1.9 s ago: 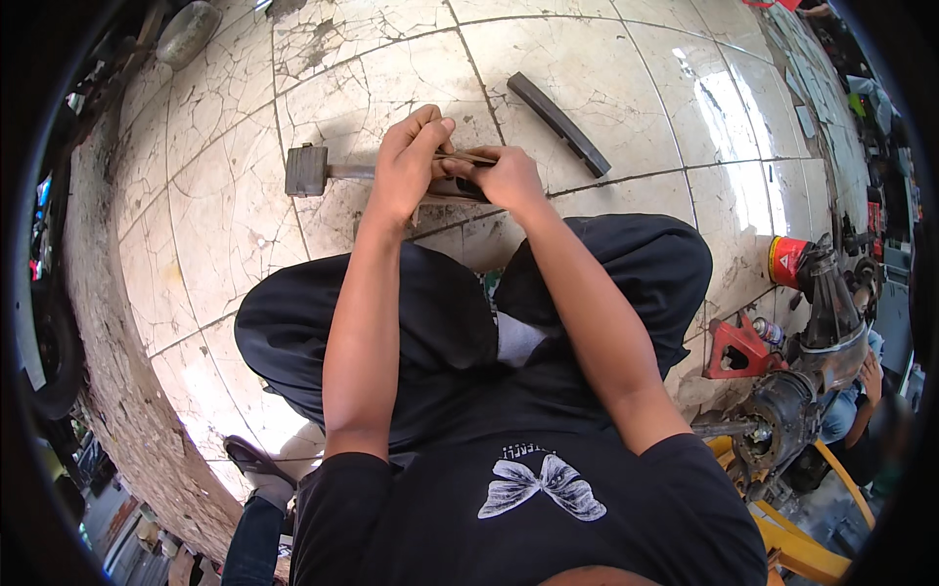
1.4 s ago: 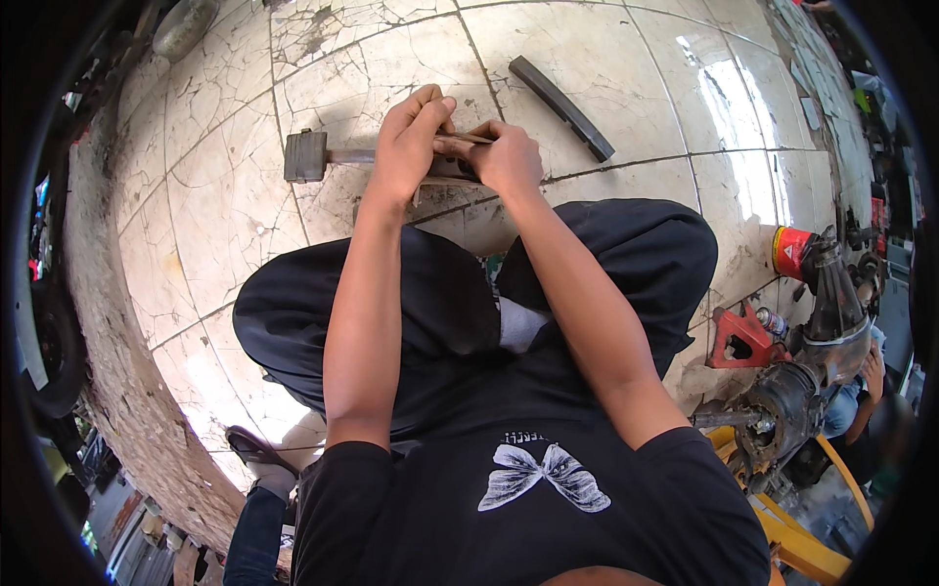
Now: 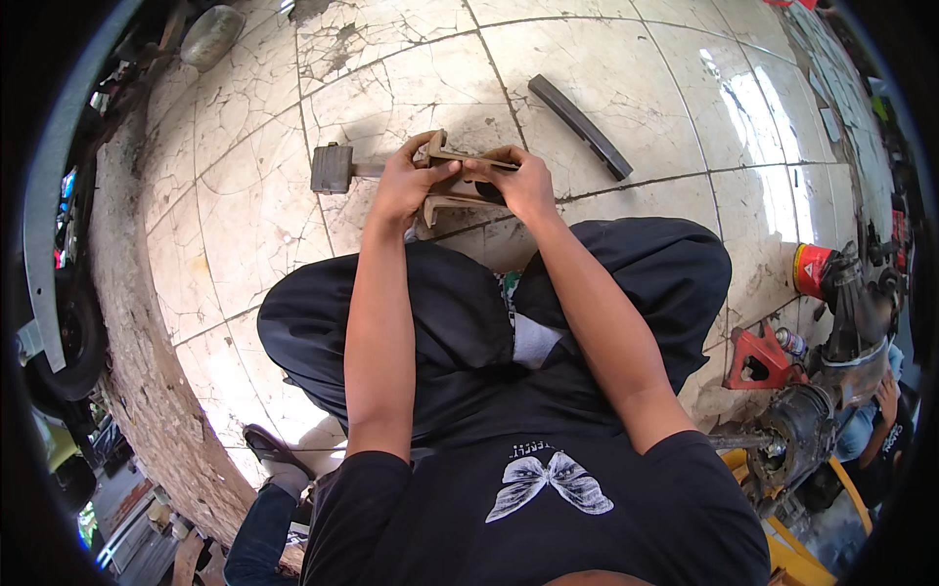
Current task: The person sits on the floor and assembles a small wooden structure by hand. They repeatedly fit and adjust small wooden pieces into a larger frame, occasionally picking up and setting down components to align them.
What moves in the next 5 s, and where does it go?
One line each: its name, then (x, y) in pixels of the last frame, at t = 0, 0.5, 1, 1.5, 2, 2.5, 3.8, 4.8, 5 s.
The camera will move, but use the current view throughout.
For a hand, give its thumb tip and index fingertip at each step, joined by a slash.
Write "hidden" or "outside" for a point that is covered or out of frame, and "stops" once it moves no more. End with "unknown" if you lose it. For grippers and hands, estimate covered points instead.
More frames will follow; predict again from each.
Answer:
right hand: (465, 166)/(484, 166) (468, 164)/(488, 165) (465, 165)/(487, 166) (466, 162)/(487, 162) (506, 157)/(504, 141) (504, 149)/(500, 141) (502, 147)/(501, 141) stops

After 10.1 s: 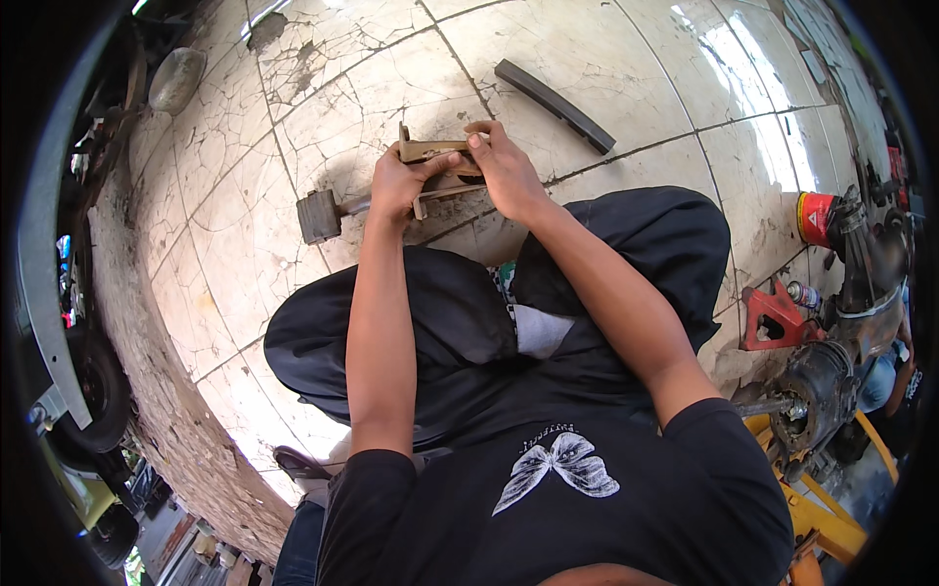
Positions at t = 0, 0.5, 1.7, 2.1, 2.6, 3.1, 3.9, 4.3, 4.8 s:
right hand: (471, 135)/(475, 133) (469, 134)/(473, 133) (482, 129)/(477, 145) (483, 127)/(477, 143) (482, 126)/(478, 143) (490, 122)/(498, 128) (470, 173)/(483, 160) stops

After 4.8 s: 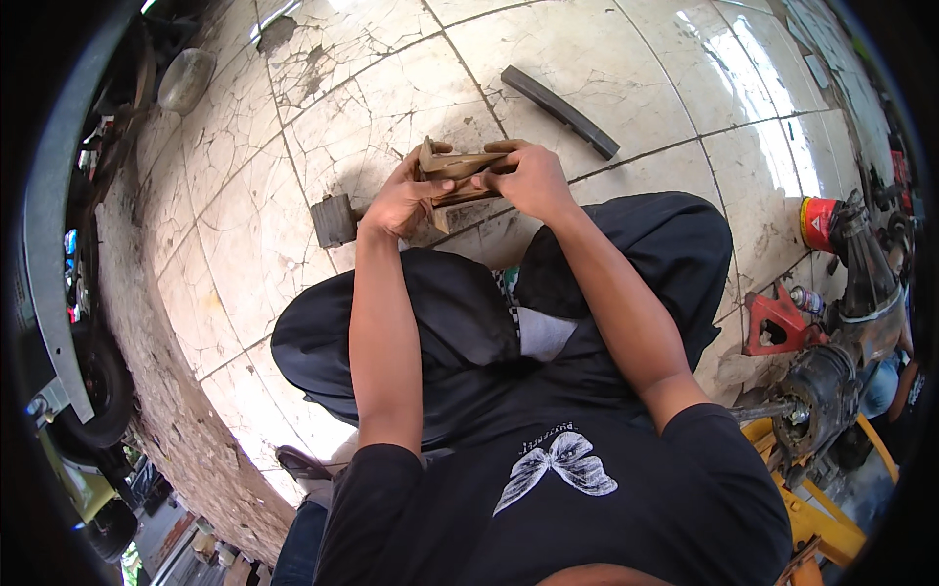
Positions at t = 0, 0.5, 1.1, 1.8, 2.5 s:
small flat reddish-brown piece: (464, 186) (462, 188) (462, 187) (517, 142) (470, 147)
left hand: (457, 175)/(449, 154) (456, 181)/(449, 148) (460, 167)/(449, 148) (428, 168)/(408, 154) (441, 157)/(436, 140)
right hand: (479, 179)/(487, 170) (479, 182)/(484, 171) (481, 178)/(485, 165) (534, 128)/(535, 135) (486, 145)/(480, 135)

